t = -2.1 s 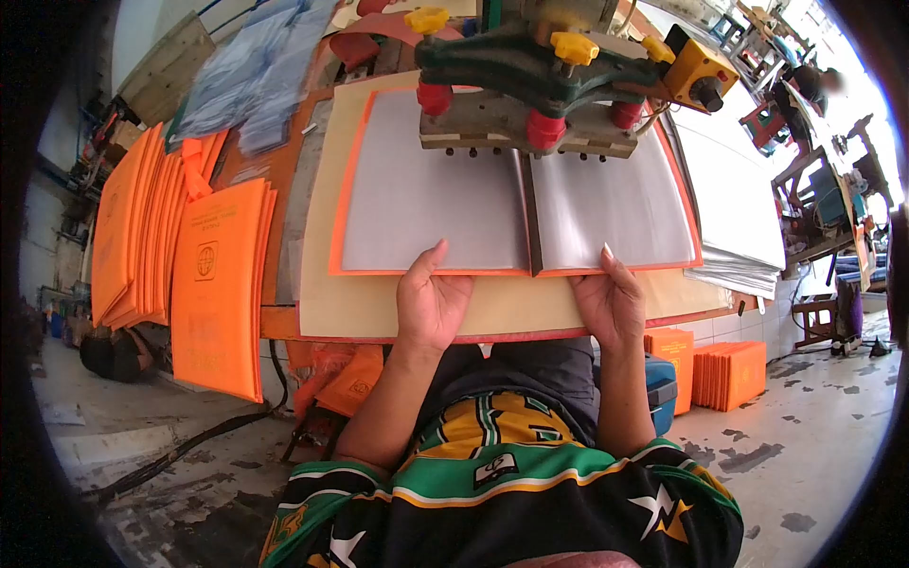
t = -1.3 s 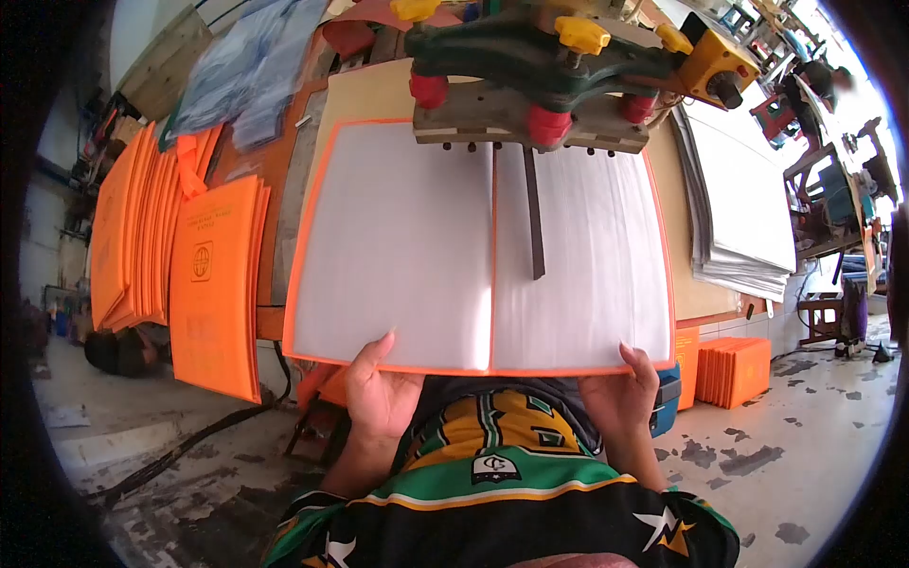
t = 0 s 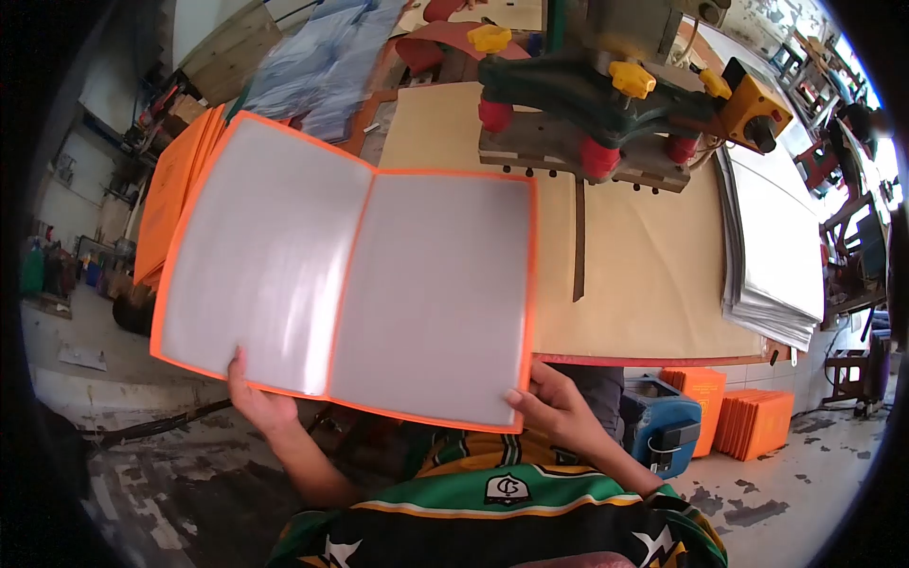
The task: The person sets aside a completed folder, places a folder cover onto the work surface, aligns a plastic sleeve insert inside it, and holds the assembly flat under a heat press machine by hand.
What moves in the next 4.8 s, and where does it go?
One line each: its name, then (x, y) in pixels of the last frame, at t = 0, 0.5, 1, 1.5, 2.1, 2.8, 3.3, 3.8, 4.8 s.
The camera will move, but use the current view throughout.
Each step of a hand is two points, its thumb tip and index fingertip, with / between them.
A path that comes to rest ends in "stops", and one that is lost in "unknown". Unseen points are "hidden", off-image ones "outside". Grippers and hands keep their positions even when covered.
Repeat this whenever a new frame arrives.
orange folder with clear sleeves: (348, 281) (213, 299) (362, 227) (541, 214) (565, 245) (581, 236) (605, 200) (611, 205) (617, 238)
left hand: (233, 351)/(243, 326) (179, 410)/(179, 383) (245, 372)/(250, 332) (298, 322)/(311, 281) (311, 354)/(320, 304) (355, 318)/(361, 290) (356, 299)/(357, 271) (368, 298)/(364, 266) (360, 307)/(341, 246)
right hand: (509, 396)/(494, 367) (423, 411)/(405, 374) (561, 411)/(556, 366) (721, 374)/(728, 327) (743, 374)/(750, 327) (742, 359)/(752, 314) (770, 341)/(785, 293) (761, 334)/(777, 292) (758, 340)/(766, 306)

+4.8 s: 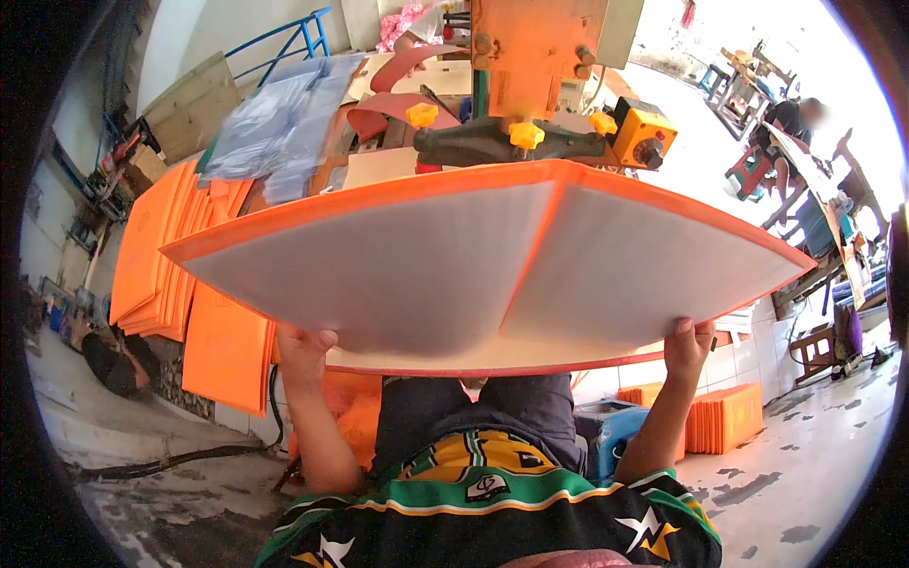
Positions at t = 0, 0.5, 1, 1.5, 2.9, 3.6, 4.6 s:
orange folder with clear sleeves: (528, 258) (531, 256) (531, 264) (455, 227) (330, 282) (232, 315) (222, 322)
left hand: (327, 334)/(308, 287) (317, 334)/(294, 290) (309, 323)/(294, 295) (272, 335)/(268, 321) (240, 444)/(245, 378) (182, 380)/(188, 353) (180, 373)/(192, 360)
right hand: (681, 324)/(684, 295) (683, 320)/(685, 286) (685, 324)/(688, 288) (634, 323)/(631, 312) (409, 312)/(409, 277) (403, 325)/(378, 316) (401, 357)/(389, 335)

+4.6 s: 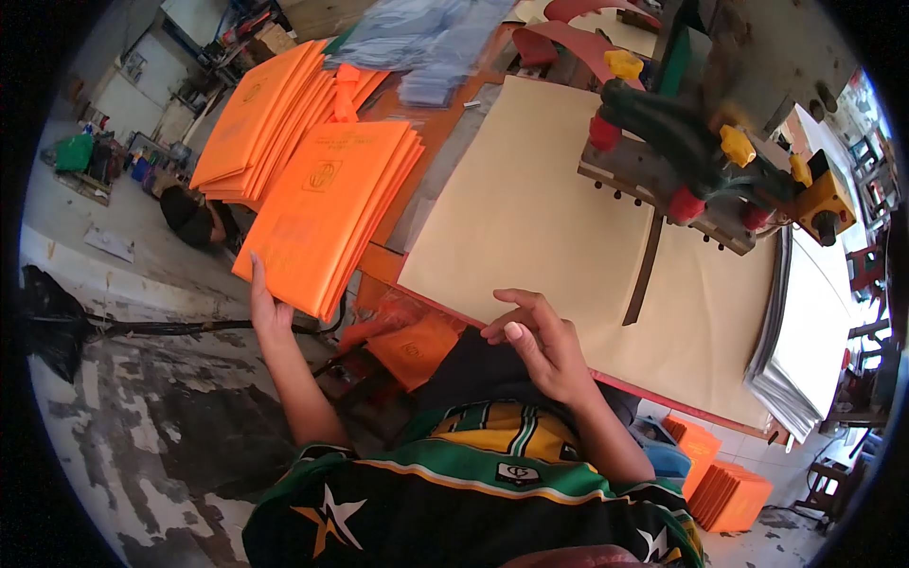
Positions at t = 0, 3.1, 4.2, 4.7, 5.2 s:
orange folder with clear sleeves: (315, 210) (324, 197) (312, 227) (299, 234) (193, 113)

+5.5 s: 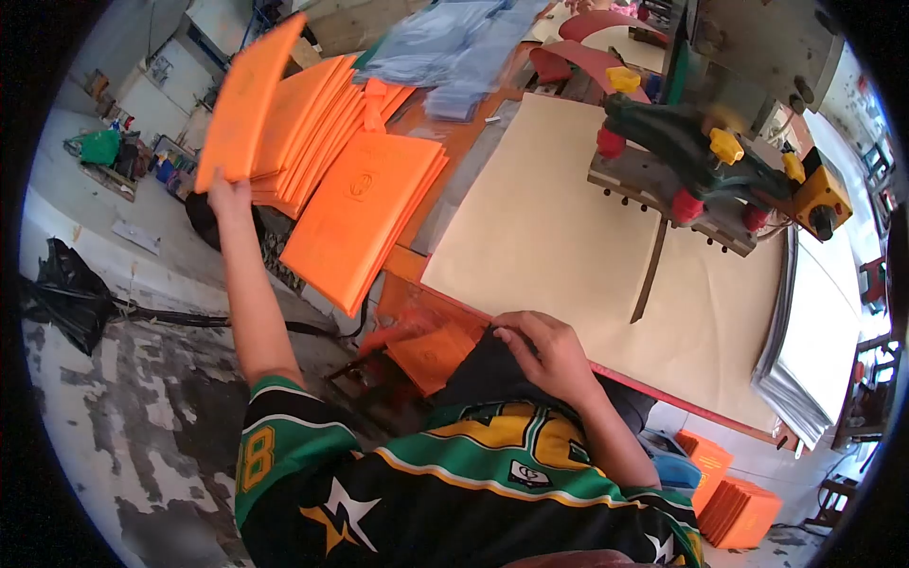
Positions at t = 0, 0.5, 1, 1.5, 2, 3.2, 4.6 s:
orange folder with clear sleeves: (246, 102) (269, 121) stops
empty orange folder cover: (357, 214) (357, 214) (357, 214) (357, 214) (349, 225) (365, 236) (557, 283)
left hand: (214, 161)/(217, 155) (234, 159)/(240, 158) (281, 223)/(278, 235) (298, 238)/(287, 242) (303, 260)/(289, 261) (286, 292)/(293, 276) (514, 379)/(514, 303)
right hand: (506, 336)/(501, 323) (504, 336)/(500, 325) (504, 334)/(503, 324) (504, 329)/(499, 320) (505, 325)/(499, 317) (502, 331)/(498, 322) (537, 436)/(583, 279)

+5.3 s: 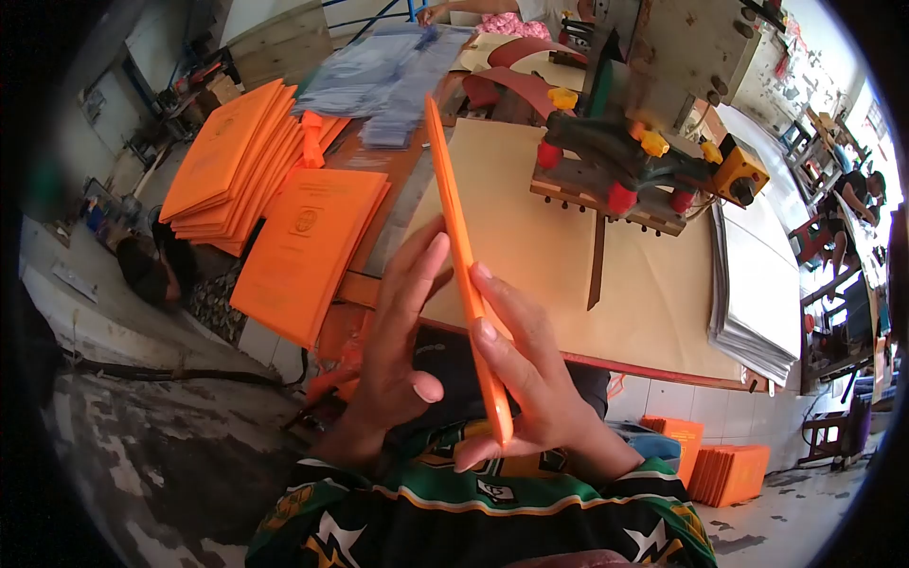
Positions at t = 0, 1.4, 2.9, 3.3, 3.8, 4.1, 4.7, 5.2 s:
empty orange folder cover: (466, 270) (459, 282) (476, 290) (484, 313) (485, 312) (479, 298) (368, 298) (342, 322)
left hand: (436, 394)/(456, 241) (447, 382)/(493, 275) (476, 373)/(512, 281) (294, 340)/(326, 247) (261, 338)/(282, 268) (262, 342)/(283, 277) (267, 343)/(290, 284) (282, 326)/(309, 276)
right hand: (453, 465)/(467, 324) (485, 461)/(467, 388) (518, 447)/(529, 428) (547, 413)/(612, 321) (549, 395)/(574, 313) (566, 391)/(591, 329) (536, 415)/(525, 392) (505, 400)/(485, 400)

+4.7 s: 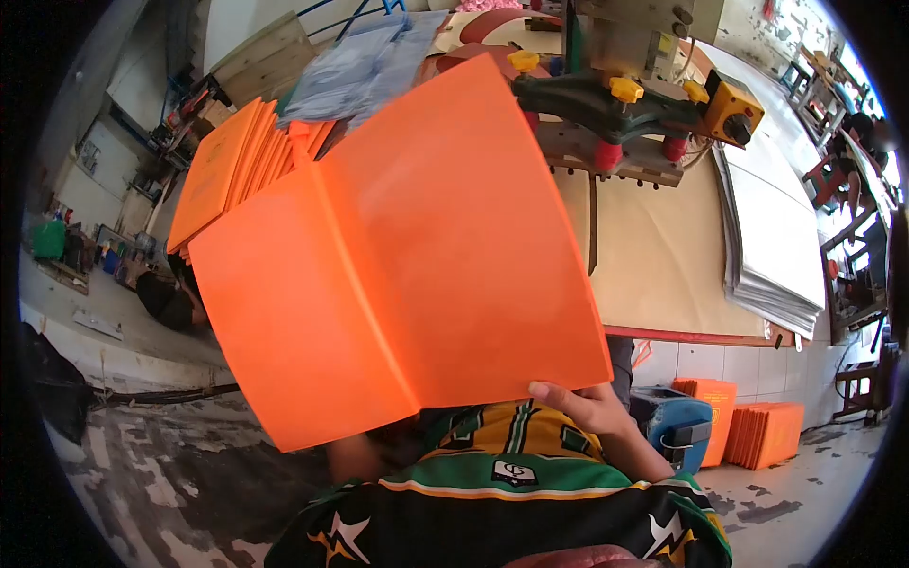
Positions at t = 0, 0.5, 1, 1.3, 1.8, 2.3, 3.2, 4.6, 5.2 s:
empty orange folder cover: (362, 291) (345, 317) (435, 289) (483, 274) (575, 254) (591, 224) stops
left hand: (271, 348)/(287, 289) (285, 330)/(306, 279) (306, 309)/(335, 266) (320, 287)/(356, 251) (398, 242)/(421, 231) (455, 228)/(442, 207) (452, 206)/(444, 192) stops
right hand: (536, 391)/(525, 368) (508, 378)/(490, 379) (569, 367)/(551, 365) (608, 354)/(591, 354) (687, 333)/(671, 328) (709, 286)/(718, 269) (720, 265)/(718, 259) stops

